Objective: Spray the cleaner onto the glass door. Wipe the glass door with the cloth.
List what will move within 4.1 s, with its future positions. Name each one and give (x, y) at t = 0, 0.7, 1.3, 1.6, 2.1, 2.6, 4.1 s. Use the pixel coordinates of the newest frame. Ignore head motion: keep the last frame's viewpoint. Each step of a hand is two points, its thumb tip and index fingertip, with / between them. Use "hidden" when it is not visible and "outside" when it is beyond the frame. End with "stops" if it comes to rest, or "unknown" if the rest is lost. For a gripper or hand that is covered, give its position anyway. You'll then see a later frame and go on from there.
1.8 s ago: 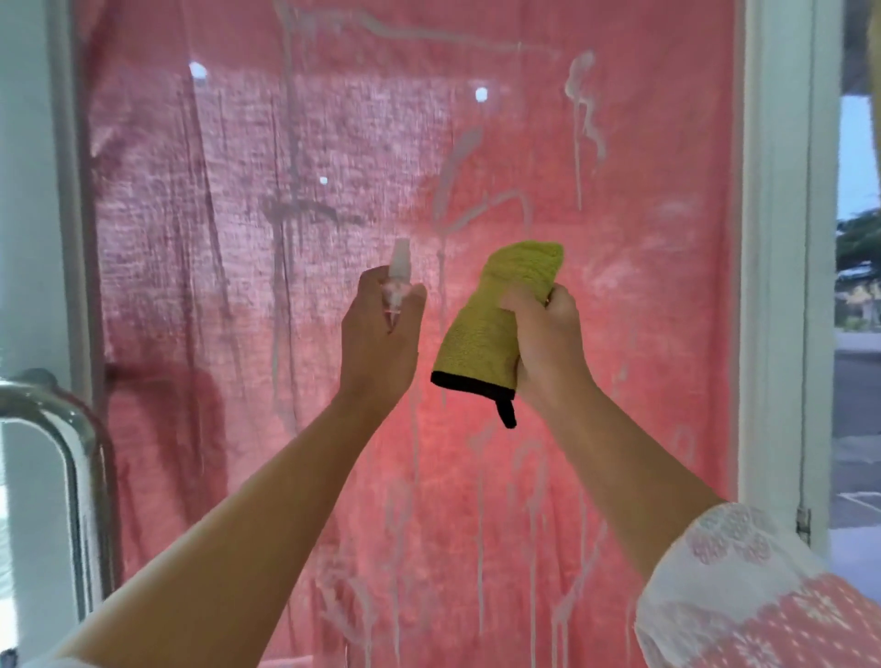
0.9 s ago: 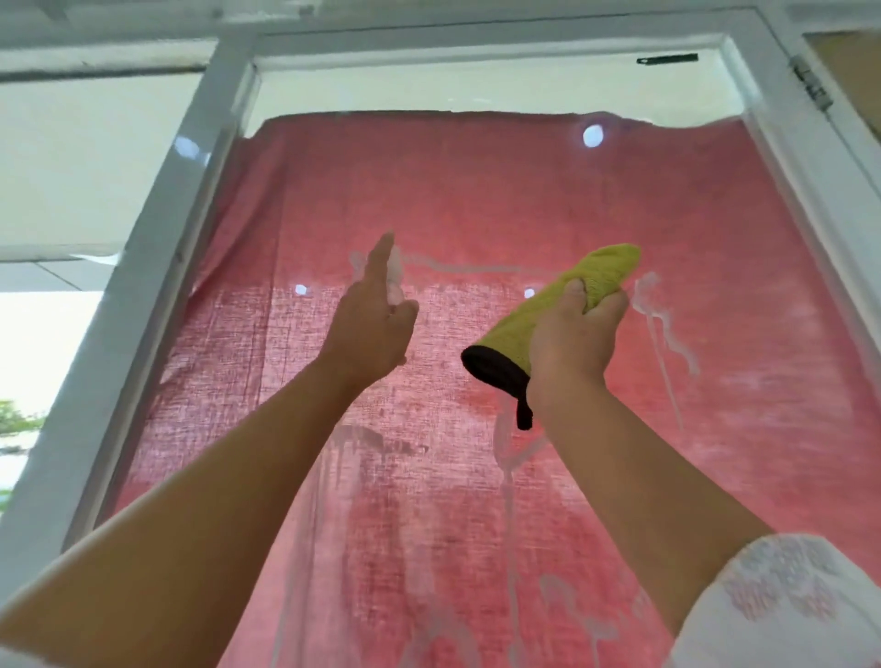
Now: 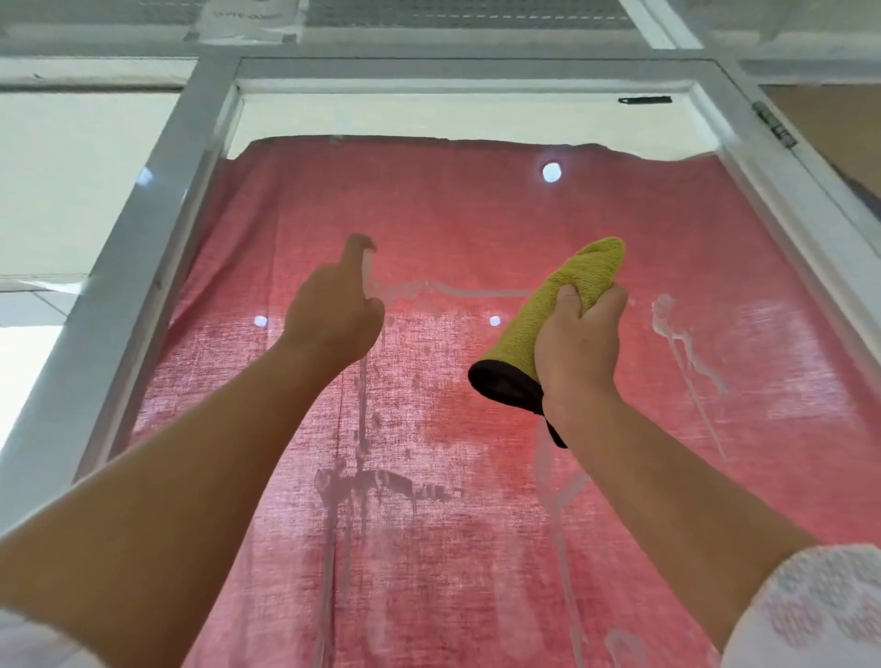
yellow-green cloth with black trim: (537, 324) (516, 331) (510, 314) (435, 272) (395, 277) (379, 288) (380, 310)
small clear spray bottle: (369, 277) (360, 277) (330, 271) (299, 277) (286, 300) (280, 311) (270, 329)
left hand: (361, 298)/(371, 244) (352, 296)/(369, 242) (330, 291)/(337, 234) (303, 295)/(305, 237) (291, 318)/(289, 256) (287, 325)/(279, 266) (274, 346)/(275, 288)
right hand: (577, 286)/(581, 280) (549, 287)/(553, 284) (526, 283)/(536, 279) (446, 281)/(442, 241) (419, 297)/(397, 261) (411, 300)/(375, 268) (387, 319)/(382, 286)

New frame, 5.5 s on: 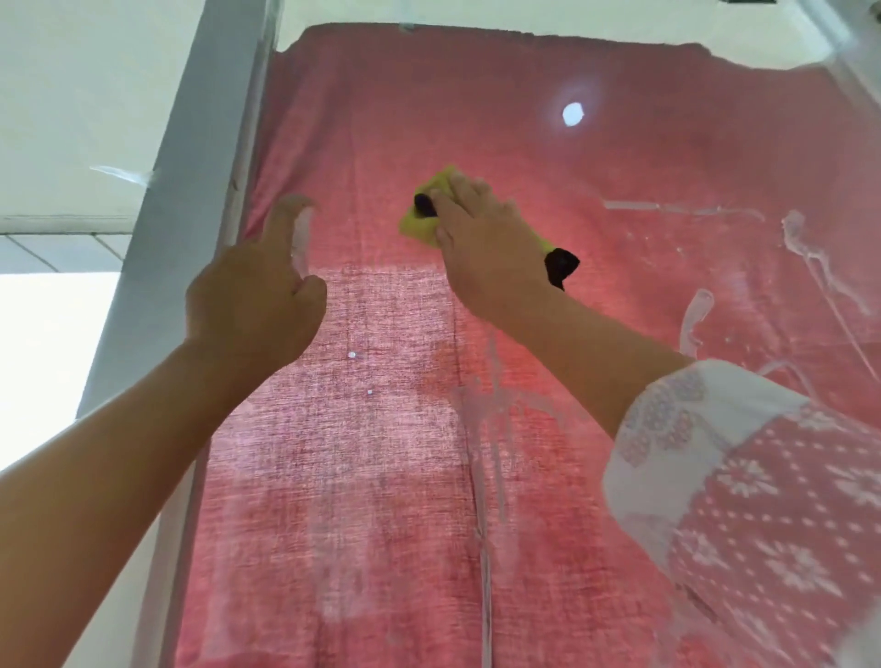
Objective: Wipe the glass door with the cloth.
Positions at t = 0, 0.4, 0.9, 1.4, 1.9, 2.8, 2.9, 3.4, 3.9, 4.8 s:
yellow-green cloth with black trim: (429, 215) (407, 222) (358, 204) (325, 239) (342, 265) (449, 292) (478, 245) (500, 246) (511, 226) (573, 216)
small clear spray bottle: (301, 245) (270, 234) (237, 232) (230, 238) (232, 261) (330, 284) (346, 292) (392, 290) (448, 275) (529, 234)
left hand: (310, 266)/(307, 189) (283, 256)/(271, 175) (254, 255)/(234, 168) (252, 257)/(231, 174) (260, 277)/(236, 193) (346, 314)/(336, 231) (358, 319)/(351, 231) (400, 311)/(393, 226) (453, 299)/(450, 217) (544, 250)/(529, 181)
right hand: (446, 227)/(438, 190) (427, 230)/(411, 199) (372, 212)/(359, 187) (342, 249)/(312, 217) (370, 282)/(335, 239) (485, 309)/(446, 269) (508, 269)/(482, 219) (521, 259)/(500, 221) (533, 242)/(510, 201) (595, 229)/(569, 191)

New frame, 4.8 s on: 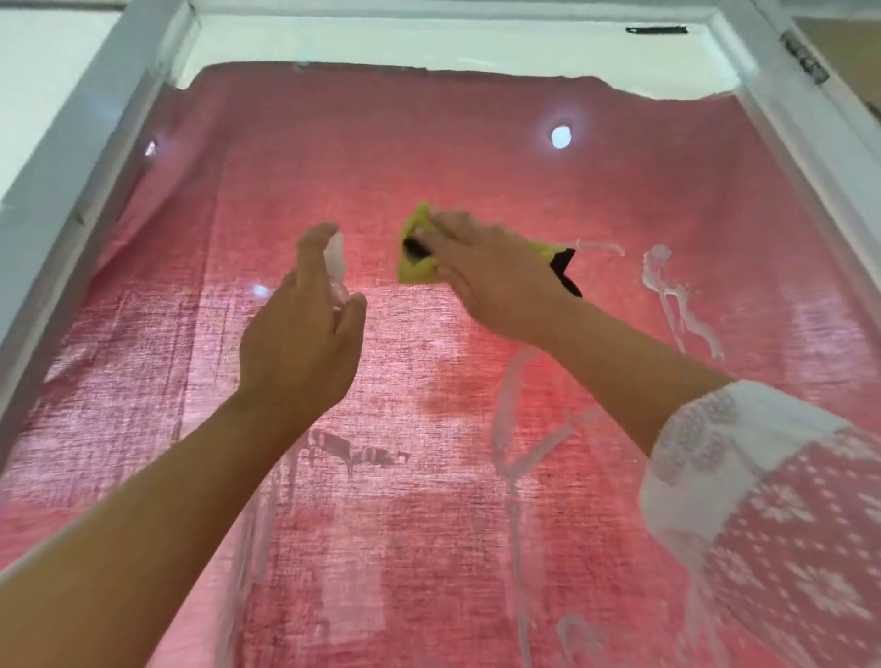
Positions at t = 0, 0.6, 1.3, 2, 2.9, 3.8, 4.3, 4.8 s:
yellow-green cloth with black trim: (421, 251) (454, 237) (513, 309) (740, 257) (653, 239) (626, 222) (576, 204) (512, 272)
small clear spray bottle: (336, 273) (387, 259) (446, 282) hidden (518, 266) (500, 289) (474, 285) (454, 287)
left hand: (354, 289)/(332, 220) (402, 280)/(385, 213) (451, 308)/(450, 229) (611, 263)/(627, 195) (523, 291)/(531, 211) (512, 310)/(511, 238) (486, 302)/(483, 231) (469, 302)/(460, 237)
right hand: (441, 265)/(420, 226) (479, 255)/(451, 209) (553, 332)/(508, 291) (766, 276)/(751, 235) (672, 259)/(651, 218) (645, 236)/(635, 200) (594, 213)/(583, 182) (530, 280)/(496, 250)

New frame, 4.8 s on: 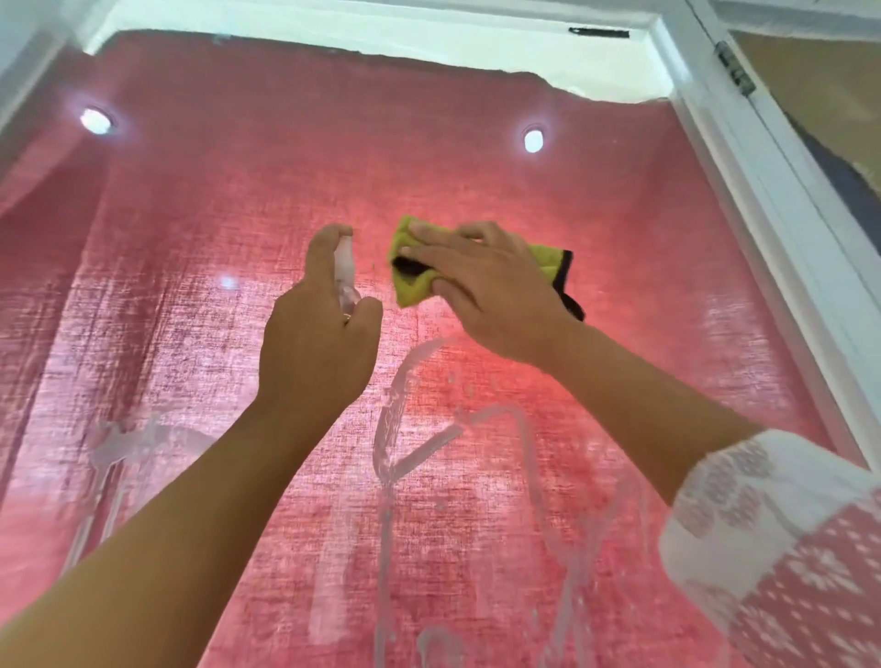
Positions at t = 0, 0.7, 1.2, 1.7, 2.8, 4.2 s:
yellow-green cloth with black trim: (417, 266) (524, 268) (553, 267) (581, 242) (710, 295) (686, 304)
small clear spray bottle: (346, 278) (430, 296) (547, 274) (558, 288) (572, 325) (572, 355)
left hand: (360, 294)/(353, 225) (443, 317)/(441, 237) (564, 294)/(553, 218) (573, 305)/(565, 234) (581, 346)/(574, 268) (579, 377)/(581, 294)
right hand: (434, 274)/(401, 242) (540, 281)/(518, 243) (575, 283)/(544, 251) (603, 255)/(574, 218) (735, 321)/(734, 261) (705, 324)/(691, 275)

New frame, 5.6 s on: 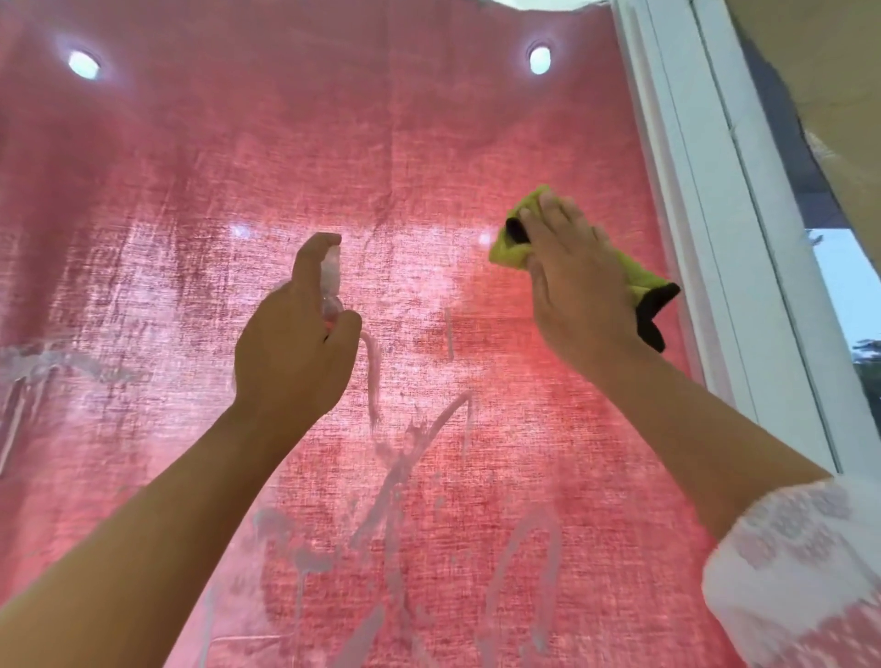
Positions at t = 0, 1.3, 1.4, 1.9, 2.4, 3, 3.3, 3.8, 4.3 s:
yellow-green cloth with black trim: (522, 236) (560, 334) (556, 397) (512, 380) (540, 336) (516, 361) (535, 369) (515, 398) (429, 384)
small clear spray bottle: (330, 287) (410, 357) (409, 361) (411, 369) (325, 389) (328, 390) (336, 390) (322, 400) (287, 399)
left hand: (339, 307)/(334, 233) (416, 389)/(416, 309) (416, 393)/(418, 314) (415, 399)/(417, 322) (344, 420)/(340, 336) (339, 426)/(342, 343) (341, 430)/(344, 347) (326, 437)/(331, 349) (297, 429)/(296, 344)
right hand: (536, 251)/(527, 204) (585, 362)/(563, 309) (589, 421)/(554, 368) (549, 407)/(514, 350) (563, 361)/(549, 307) (534, 387)/(524, 332) (551, 394)/(543, 335) (532, 419)/(511, 366) (452, 405)/(424, 356)

